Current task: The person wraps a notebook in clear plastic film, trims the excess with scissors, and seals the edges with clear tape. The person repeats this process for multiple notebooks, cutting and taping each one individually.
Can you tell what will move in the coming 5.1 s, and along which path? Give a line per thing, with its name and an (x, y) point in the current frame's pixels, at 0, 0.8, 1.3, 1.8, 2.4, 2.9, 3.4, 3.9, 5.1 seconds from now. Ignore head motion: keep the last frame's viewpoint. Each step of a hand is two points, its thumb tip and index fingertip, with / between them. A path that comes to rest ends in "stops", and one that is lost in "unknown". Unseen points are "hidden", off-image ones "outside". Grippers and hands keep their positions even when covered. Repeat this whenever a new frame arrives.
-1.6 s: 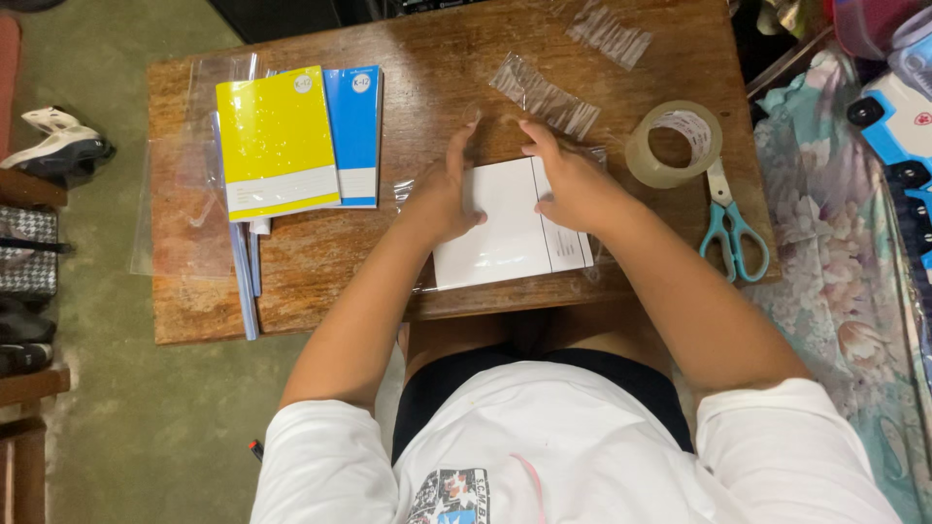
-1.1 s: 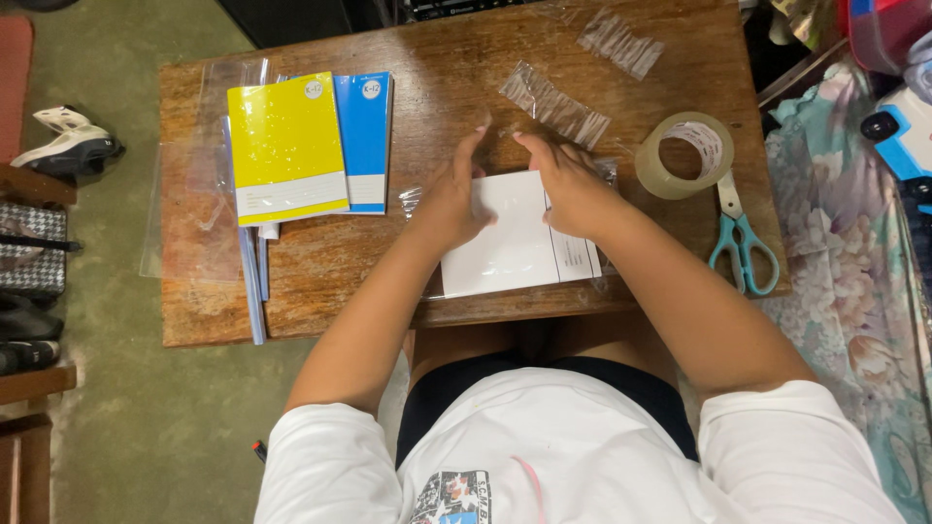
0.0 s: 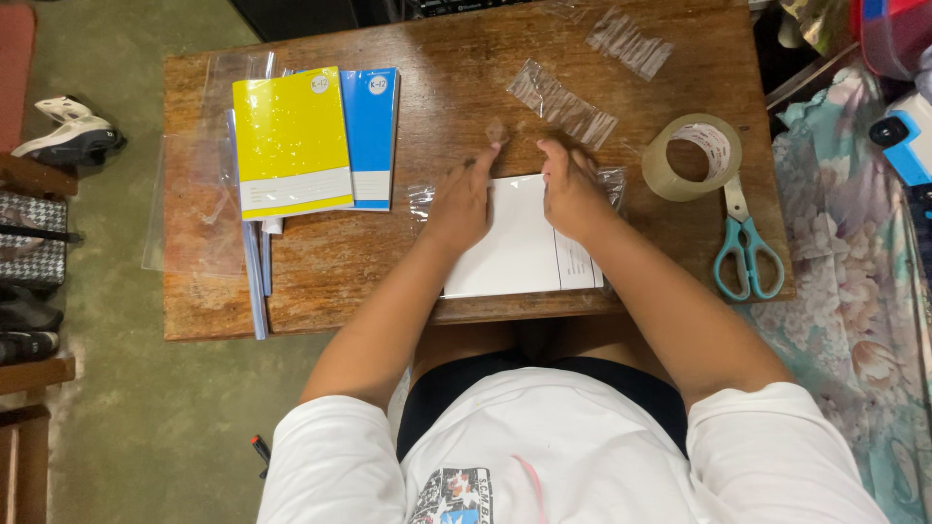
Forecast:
left hand: (490, 188)/(492, 142) (489, 204)/(462, 117) (495, 297)/(508, 287) (494, 293)/(507, 288) (503, 302)/(510, 298) (510, 318)/(524, 324) (506, 313)/(524, 318) (507, 291)/(497, 263) (499, 301)/(506, 298)
right hand: (551, 182)/(544, 143) (555, 174)/(563, 137) (564, 295)/(579, 293) (553, 262)/(562, 201) (528, 266)/(524, 202) (521, 285)/(512, 197) (525, 291)/(509, 203) stops

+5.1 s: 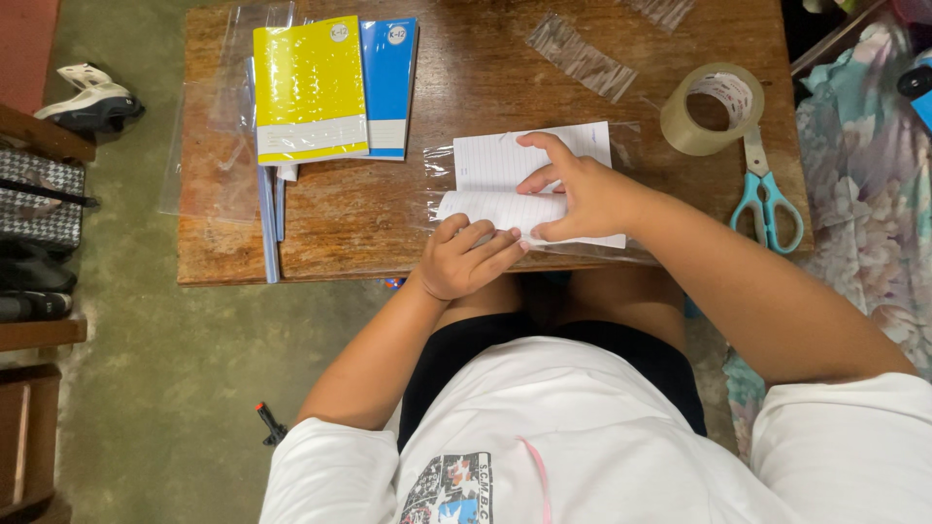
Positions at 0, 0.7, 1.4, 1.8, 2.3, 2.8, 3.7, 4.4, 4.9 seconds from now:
white notebook in clear plastic film: (534, 188) (530, 189) (530, 191) (535, 193) (540, 189) (536, 184) (531, 196) (585, 221) (598, 228)
left hand: (514, 242)/(522, 237) (515, 231)/(521, 230) (509, 238)/(521, 229) (509, 216)/(519, 169) (516, 180)/(519, 115) (499, 132)/(507, 73) (486, 141)/(506, 97) (565, 149)/(586, 113) (580, 149)/(602, 108)
right hand: (540, 238)/(524, 141) (536, 234)/(518, 135) (539, 161)/(541, 66) (593, 253)/(589, 100) (599, 186)/(602, 62) (575, 126)/(568, 55) (572, 137)/(561, 101) (639, 172)/(641, 133) (653, 181)/(662, 137)

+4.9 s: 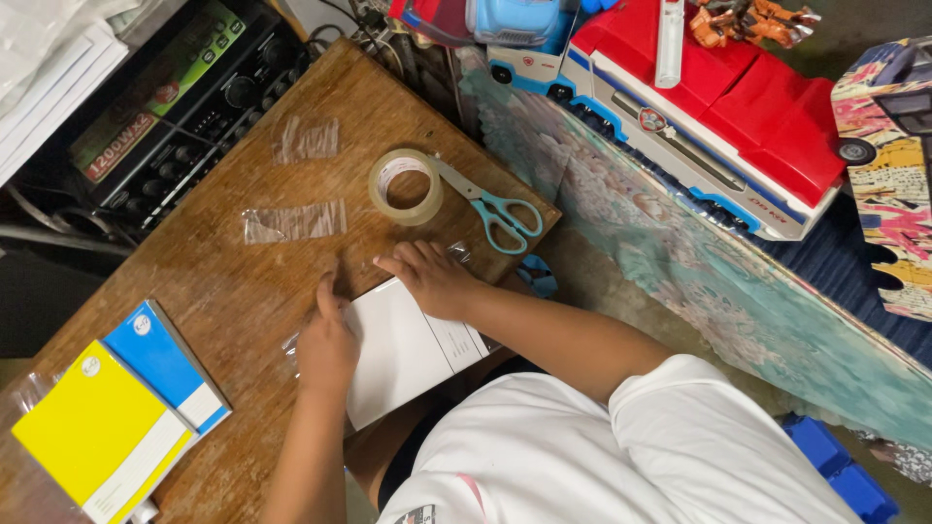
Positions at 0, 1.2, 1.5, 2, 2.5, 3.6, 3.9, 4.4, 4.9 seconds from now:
white notebook in clear plastic film: (408, 344) (406, 347) (410, 349) (417, 342) (415, 343) (399, 344) (394, 334) (388, 338) (377, 348)
left hand: (344, 309)/(328, 274) (351, 333)/(330, 269) (380, 315)/(331, 282) (382, 314)/(328, 287) (382, 314)/(331, 286) (422, 392)/(396, 352) (415, 384)/(415, 365) (407, 397)/(348, 351) (322, 354)/(277, 299)
right hand: (409, 280)/(379, 260) (412, 285)/(381, 262) (406, 290)/(379, 263) (403, 287)/(375, 262) (407, 289)/(377, 262) (408, 284)/(377, 260) (404, 270)/(367, 251) (383, 278)/(347, 247) (374, 287)/(338, 263)

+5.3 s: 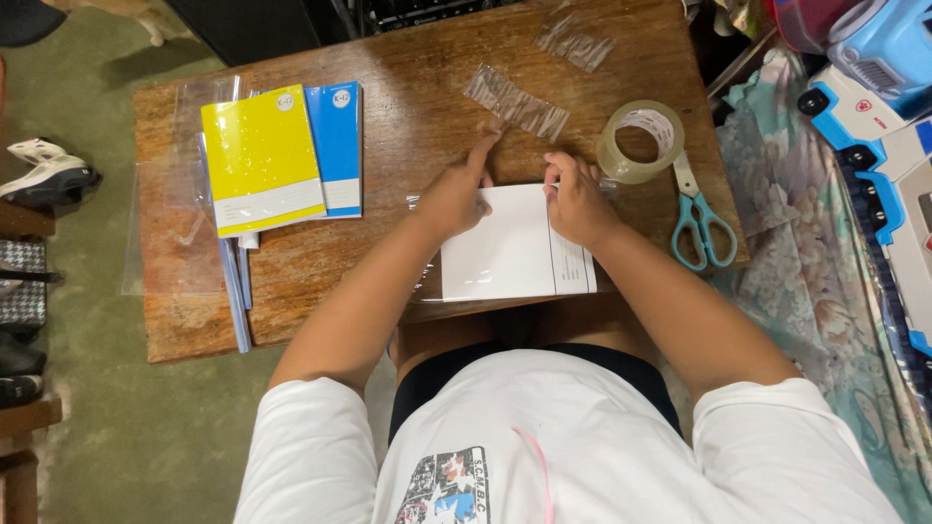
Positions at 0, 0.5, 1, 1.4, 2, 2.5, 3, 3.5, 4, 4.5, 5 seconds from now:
left hand: (488, 214)/(495, 135) (483, 244)/(485, 205) (489, 288)/(500, 276) (492, 285)/(502, 276) (493, 284)/(504, 275) (493, 285)/(505, 274) (488, 279)/(499, 268) (482, 231)/(489, 193) (486, 199)/(477, 142) (503, 217)/(481, 143) (493, 196)/(472, 134)
right hand: (549, 190)/(549, 157) (559, 244)/(571, 233) (543, 271)/(542, 264) (525, 260)/(529, 262) (526, 258)/(532, 254) (515, 264)/(537, 251) (512, 269)/(532, 240) (560, 194)/(570, 186) (515, 216)/(514, 183) (509, 224)/(509, 189) (514, 222)/(507, 200)

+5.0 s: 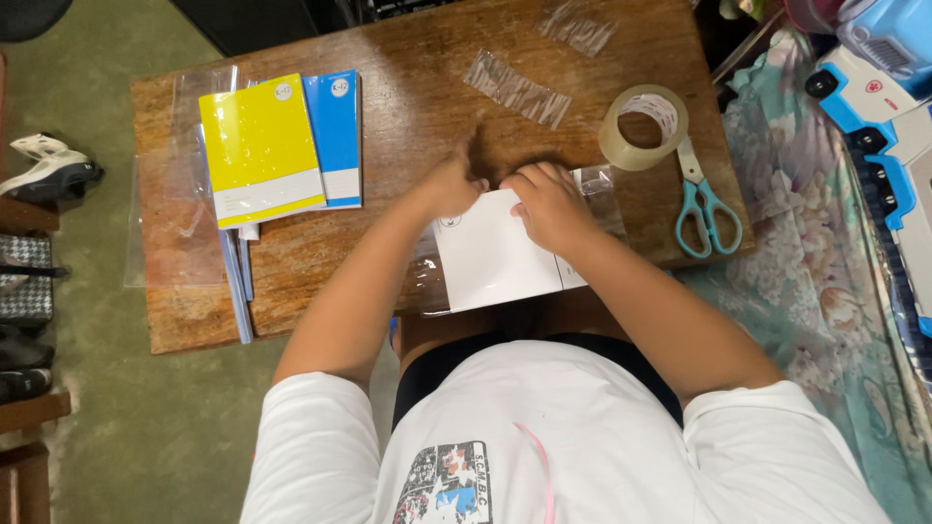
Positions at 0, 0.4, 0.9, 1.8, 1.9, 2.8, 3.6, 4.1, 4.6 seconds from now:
white notebook in clear plastic film: (513, 245) (510, 245) (509, 249) (512, 249) (513, 249) (507, 256) (512, 257) (502, 264) (506, 249)
left hand: (490, 187)/(468, 123) (487, 200)/(482, 135) (488, 206)/(494, 152) (484, 204)/(510, 138) (484, 208)/(510, 137) (485, 217)/(481, 103) (467, 205)/(507, 138) (490, 205)/(473, 136) (461, 209)/(472, 102)
right hand: (512, 214)/(505, 191) (511, 210)/(508, 193) (512, 209)/(508, 202) (515, 212)/(509, 201) (515, 211)/(508, 198) (509, 221)/(505, 207) (518, 268)/(530, 276) (513, 242)/(508, 235) (514, 218)/(507, 187)

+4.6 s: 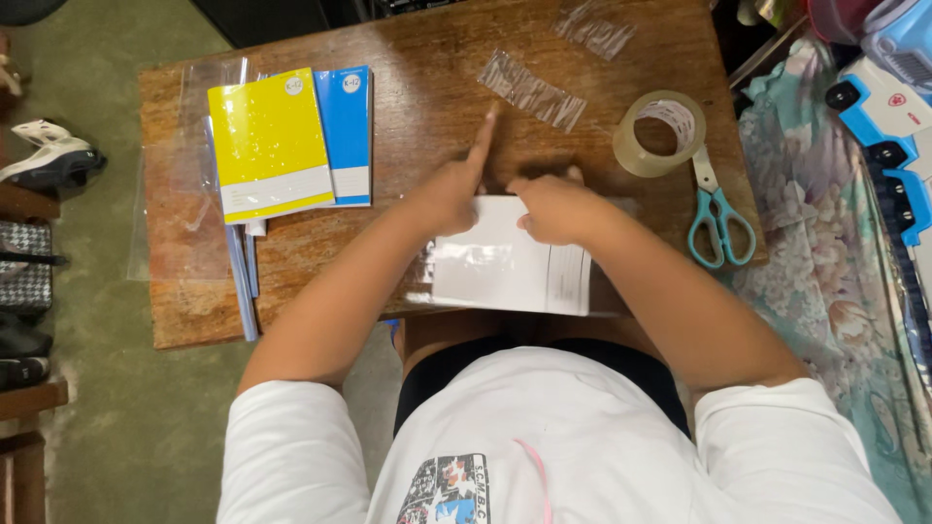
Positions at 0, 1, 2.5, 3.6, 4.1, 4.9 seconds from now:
white notebook in clear plastic film: (513, 253) (511, 193) (505, 208) stops
left hand: (470, 212)/(487, 106) (474, 215)/(448, 154) (479, 271)/(506, 209) (473, 261)/(508, 235) (476, 266)/(508, 245) (480, 274)/(524, 256)
right hand: (522, 223)/(516, 192) (567, 213)/(555, 189) (533, 269)/(525, 247) (543, 256)/(532, 238) stops

